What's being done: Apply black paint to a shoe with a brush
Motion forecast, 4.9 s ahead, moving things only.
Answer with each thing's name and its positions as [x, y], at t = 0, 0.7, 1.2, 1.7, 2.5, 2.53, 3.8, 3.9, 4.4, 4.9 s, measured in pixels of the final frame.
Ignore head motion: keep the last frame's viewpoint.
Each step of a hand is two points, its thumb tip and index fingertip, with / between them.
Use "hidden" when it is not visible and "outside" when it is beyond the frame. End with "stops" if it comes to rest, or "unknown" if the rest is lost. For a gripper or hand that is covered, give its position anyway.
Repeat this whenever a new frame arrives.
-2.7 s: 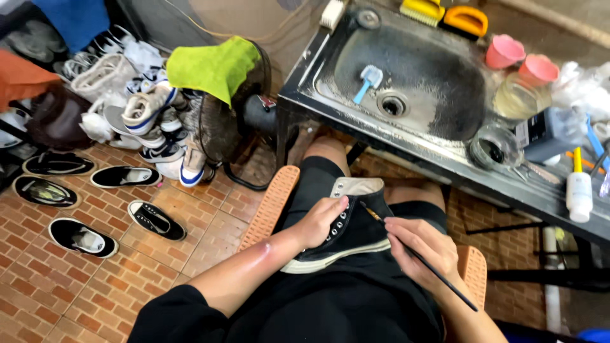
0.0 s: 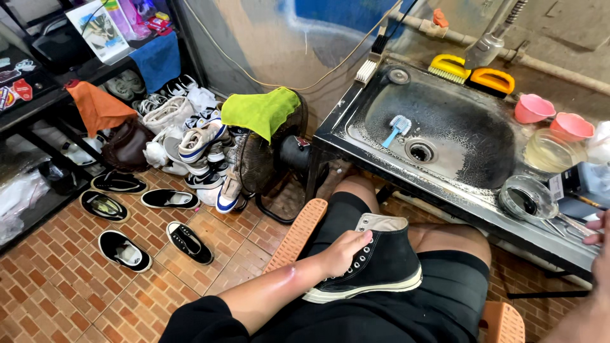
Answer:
black high-top sneaker: [374, 264] [385, 265] [387, 268] [387, 261] [377, 256] stops
thin black paintbrush: [595, 205] outside outside [575, 243] [474, 293] [466, 295] [471, 297] [474, 293] [474, 291] [470, 298]
left hand: [370, 231]/[366, 257] [373, 234]/[379, 260] [373, 236]/[368, 263] [373, 234]/[372, 259] [362, 229]/[361, 254] [362, 228]/[361, 254] [367, 225]/[364, 253] [367, 224]/[364, 252] [364, 226]/[359, 252] [365, 225]/[358, 250]
right hand: outside/[600, 211] [589, 211]/[585, 213] [570, 213]/[572, 210] [564, 231]/[556, 235] [436, 259]/[436, 258] [430, 262]/[430, 260] [431, 266]/[431, 263] [437, 261]/[437, 261] [439, 259]/[439, 257] [433, 265]/[432, 262]

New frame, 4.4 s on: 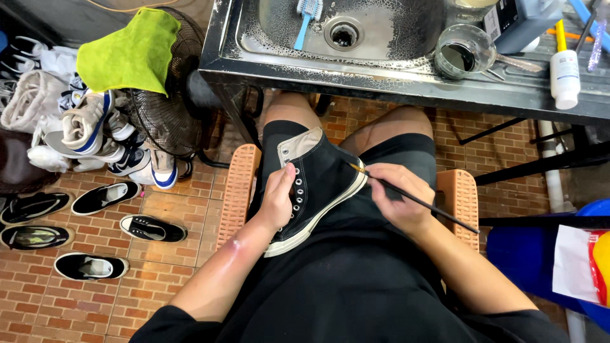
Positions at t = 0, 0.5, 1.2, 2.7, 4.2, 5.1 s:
thin black paintbrush: [412, 197] [409, 206] [396, 216] [392, 202] [460, 134] [393, 205]
right hand: [370, 176]/[370, 174] [366, 184]/[363, 183] [356, 197]/[353, 194] [359, 183]/[356, 184] [449, 117]/[436, 117] [352, 186]/[350, 184]

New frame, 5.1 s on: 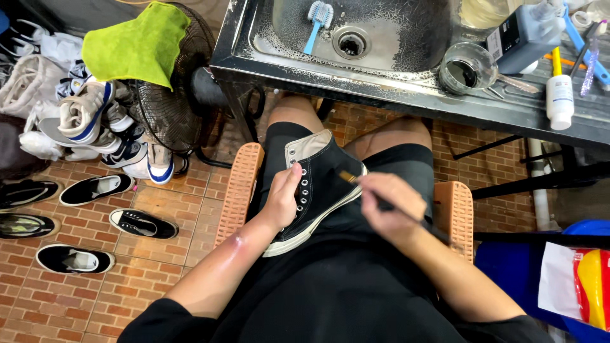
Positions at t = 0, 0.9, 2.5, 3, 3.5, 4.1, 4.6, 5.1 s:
thin black paintbrush: [400, 210] [410, 200] hidden [588, 99] [527, 78] [539, 78] [559, 88] [546, 98]
right hand: [361, 189]/[359, 187] [369, 177]/[366, 175] unknown

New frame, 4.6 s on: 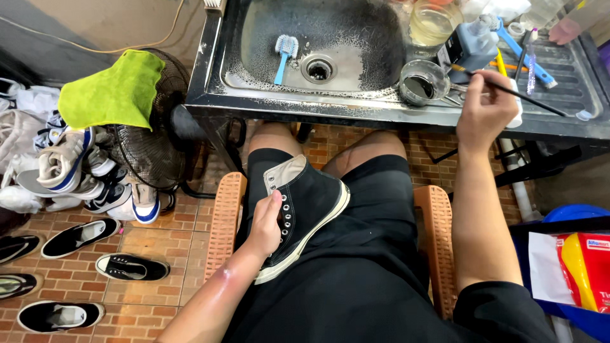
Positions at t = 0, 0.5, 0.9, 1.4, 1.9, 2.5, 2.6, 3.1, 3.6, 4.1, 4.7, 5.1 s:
thin black paintbrush: [505, 90] [495, 100] [388, 222] [372, 220] [377, 213] [371, 214] [381, 203] [372, 212] [367, 216] [369, 212] [366, 215] [362, 228]
left hand: [276, 191]/[280, 218] [276, 192]/[283, 217] [278, 192]/[294, 212] stops
right hand: [479, 77]/[475, 74] [466, 86]/[463, 83] [344, 209]/[345, 208] [334, 206]/[334, 203] [340, 197]/[339, 196] [334, 198]/[334, 197] [345, 187]/[345, 185] [337, 193]/[336, 193] [333, 199]/[333, 197] [335, 192]/[335, 192] [333, 194]/[333, 195] [329, 213]/[326, 211]

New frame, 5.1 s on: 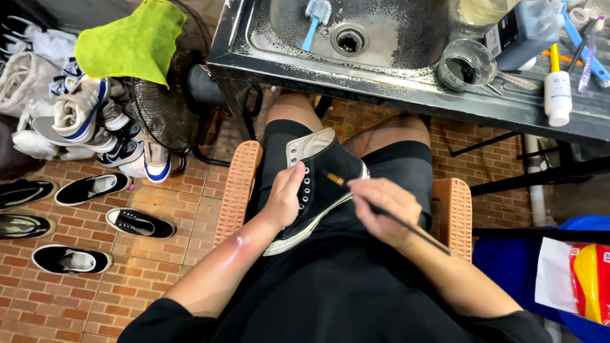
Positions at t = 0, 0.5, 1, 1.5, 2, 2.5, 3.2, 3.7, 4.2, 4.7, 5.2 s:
thin black paintbrush: [386, 212] [401, 200] [403, 205] [401, 206] [404, 206] [414, 194] [413, 185] [404, 203] [401, 205] [405, 192] [366, 220]
right hand: [352, 193]/[350, 191] [367, 178]/[366, 176] [370, 187]/[367, 187] [367, 193]/[366, 191] [372, 189]/[368, 188] [376, 178]/[372, 177] [384, 165]/[380, 166] [367, 193]/[364, 190] [363, 189]/[362, 189] [371, 172]/[371, 170] [334, 203]/[332, 201]

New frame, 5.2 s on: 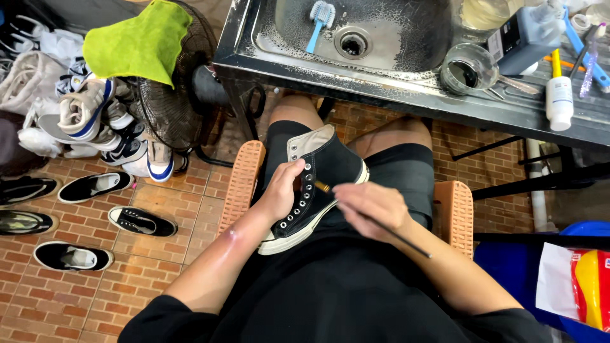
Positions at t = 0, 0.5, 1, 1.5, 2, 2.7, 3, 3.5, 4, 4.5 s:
black high-top sneaker: [319, 191] [318, 188] [328, 187] [378, 178] [413, 166] [318, 191] [335, 200] [356, 191] [361, 194] [352, 193]
thin black paintbrush: [370, 219] [386, 214] [414, 185] [426, 228] [465, 239] [435, 177] [602, 86] [548, 51] [559, 53] [548, 59]
left hand: [301, 160]/[303, 183] [304, 158]/[309, 181] [311, 150]/[318, 174] [355, 152]/[346, 184] [222, 191]/[215, 117] [237, 160]/[268, 134] [280, 155]/[310, 150] [327, 119]/[339, 95] [335, 117]/[346, 97] [319, 118]/[333, 100]
right hand: [337, 202]/[336, 200] [349, 205]/[344, 202] [390, 187]/[394, 161] [393, 217]/[427, 174] [432, 218]/[473, 185] [436, 190]/[410, 176] [584, 74]/[568, 76] [510, 54]/[508, 56] [521, 49]/[514, 72] [511, 59]/[510, 68]

